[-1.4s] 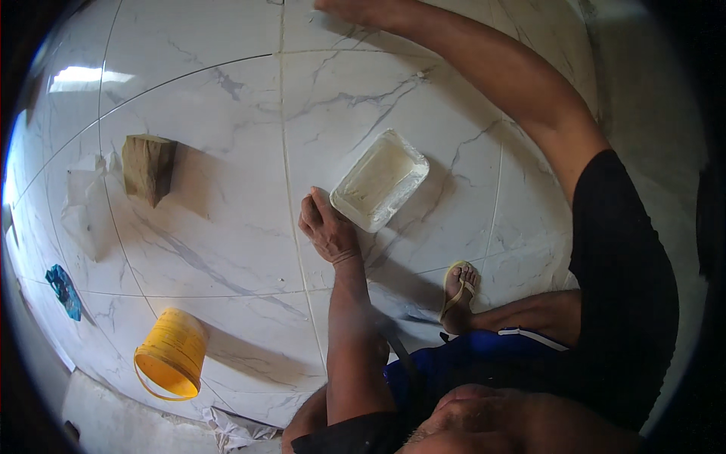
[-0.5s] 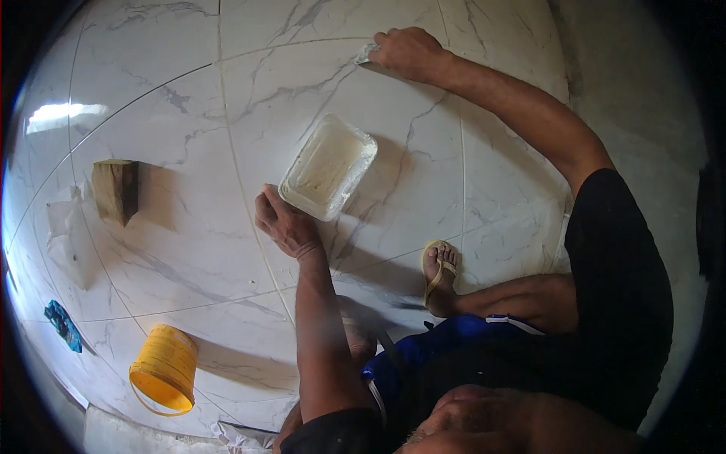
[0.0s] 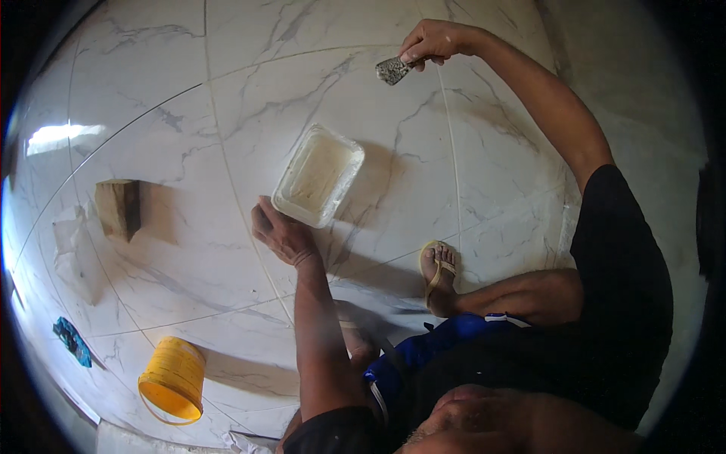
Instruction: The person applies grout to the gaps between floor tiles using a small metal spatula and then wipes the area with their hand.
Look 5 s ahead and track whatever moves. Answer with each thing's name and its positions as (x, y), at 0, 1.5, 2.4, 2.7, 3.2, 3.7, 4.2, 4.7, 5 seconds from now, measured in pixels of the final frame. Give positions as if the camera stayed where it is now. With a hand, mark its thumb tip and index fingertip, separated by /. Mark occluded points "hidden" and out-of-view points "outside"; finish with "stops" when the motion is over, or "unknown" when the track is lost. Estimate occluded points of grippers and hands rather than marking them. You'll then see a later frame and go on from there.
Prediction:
small metal spatula: (395, 69) (224, 22) (238, 15) (238, 19) (236, 25) (235, 33) (233, 57) (213, 58) (230, 53)
right hand: (406, 60)/(403, 62) (240, 20)/(244, 16) (240, 8)/(247, 7) outside (237, 30)/(241, 28) (235, 24)/(241, 19) (235, 41)/(246, 41) (218, 44)/(228, 39) (235, 38)/(246, 35)

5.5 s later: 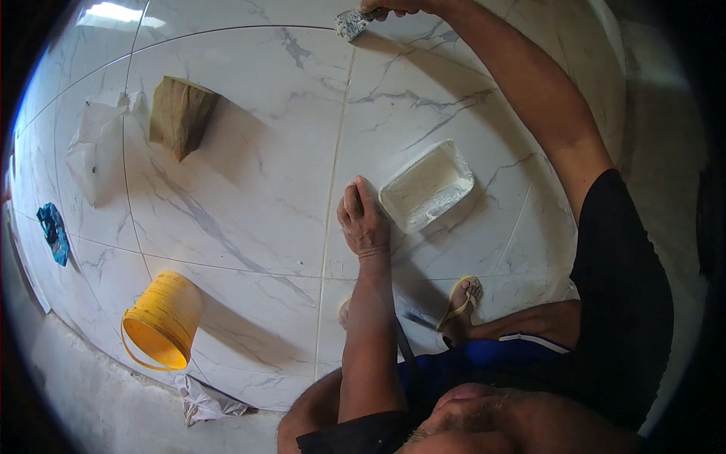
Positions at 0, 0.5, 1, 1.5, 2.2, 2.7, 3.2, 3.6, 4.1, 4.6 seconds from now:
small metal spatula: (354, 23) (349, 24) (348, 19) outside (385, 17) (370, 26) (341, 25) (343, 21) (353, 9) (339, 25)
white plastic grout tray: (427, 186) (427, 186) (427, 186) (427, 186) (424, 188) (403, 214) (432, 204) (443, 211) stops
left hand: (368, 200)/(359, 178) (369, 199)/(359, 178) (370, 199)/(359, 179) (366, 196)/(357, 174) (392, 210)/(374, 193) (388, 262)/(356, 247) (414, 250)/(391, 234) (427, 256)/(398, 239) stops
right hand: (367, 9)/(375, 14) (362, 17)/(362, 11) (366, 14)/(358, 6) outside (406, 21)/(396, 13) (396, 27)/(377, 18) (359, 12)/(345, 15) (361, 5)/(357, 9) outside/(353, 6) (358, 6)/(343, 18)

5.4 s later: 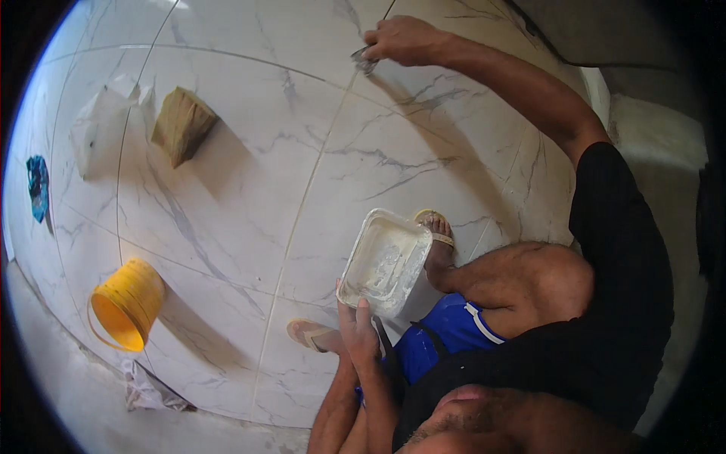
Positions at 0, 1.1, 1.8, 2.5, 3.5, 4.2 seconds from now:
small metal spatula: (366, 58) (403, 29) (388, 14) (409, 29) (394, 31) (393, 39)
right hand: (381, 55)/(368, 56) (416, 44)/(411, 29) (394, 21)/(392, 27) (412, 32)/(413, 29) (410, 45)/(397, 33) (410, 49)/(403, 44)

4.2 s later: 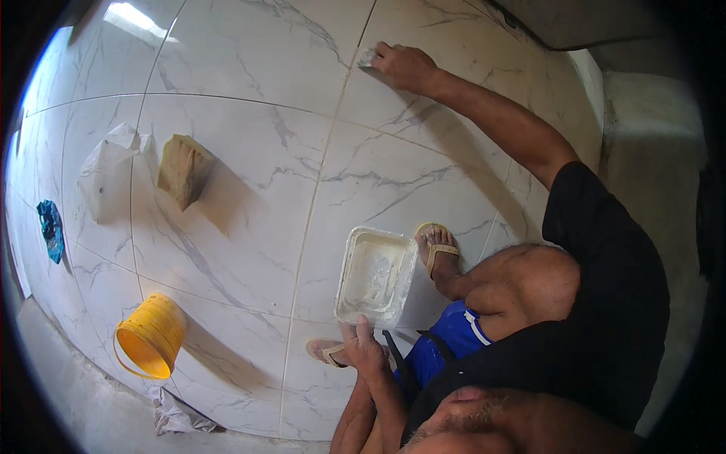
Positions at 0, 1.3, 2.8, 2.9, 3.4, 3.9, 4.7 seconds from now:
small metal spatula: (369, 58) hidden (369, 61) (374, 69) (368, 88) (362, 107) (372, 34)
white plastic grout tray: (375, 277) (375, 275) (370, 280) (370, 279) (294, 283) (243, 267) (385, 230)
left hand: (362, 317)/(352, 301) (359, 318)/(348, 300) (357, 321)/(344, 304) (355, 322)/(342, 303) (269, 330)/(263, 310) (213, 310)/(214, 291) (350, 246)/(339, 223)
right hand: (387, 65)/(380, 61) (380, 51)/(382, 52) (384, 67)/(378, 56) (386, 78)/(378, 67) (323, 104)/(321, 105) (376, 107)/(376, 102) (390, 38)/(390, 36)

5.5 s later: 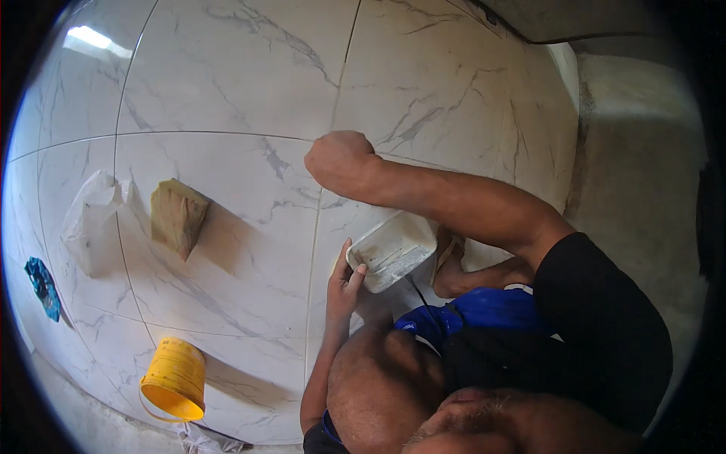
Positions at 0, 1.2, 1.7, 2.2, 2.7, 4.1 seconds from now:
white plastic grout tray: (392, 250) (373, 250) (339, 266) (327, 267) (323, 267) (294, 266)
left hand: (364, 265)/(349, 240) (345, 277)/(328, 252) (317, 296)/(298, 276) (305, 302)/(290, 282) (300, 301)/(287, 282) (274, 300)/(264, 282)
right hand: (335, 157)/(337, 157) (354, 89)/(358, 60) (342, 88)/(352, 58) (337, 96)/(351, 63) (329, 112)/(348, 73) (315, 165)/(337, 118)

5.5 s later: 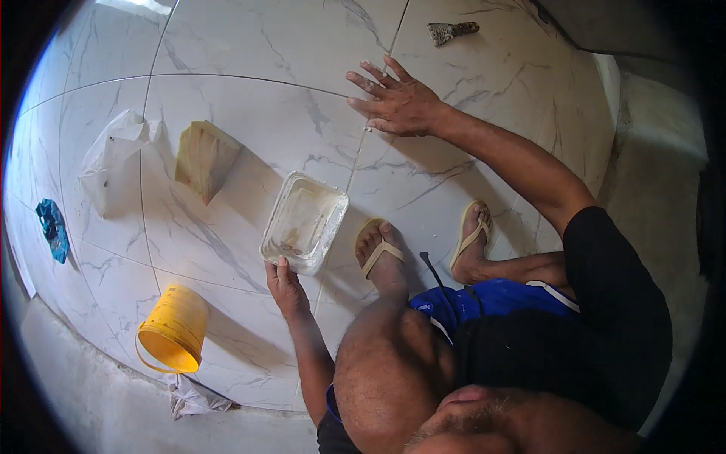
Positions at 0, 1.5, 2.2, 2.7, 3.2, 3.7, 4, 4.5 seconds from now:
right hand: (371, 123)/(353, 101) (384, 164)/(376, 117) (393, 160)/(380, 126) (388, 130)/(386, 102) (405, 153)/(397, 115) (409, 157)/(402, 117) (430, 160)/(422, 124) (409, 154)/(402, 123)

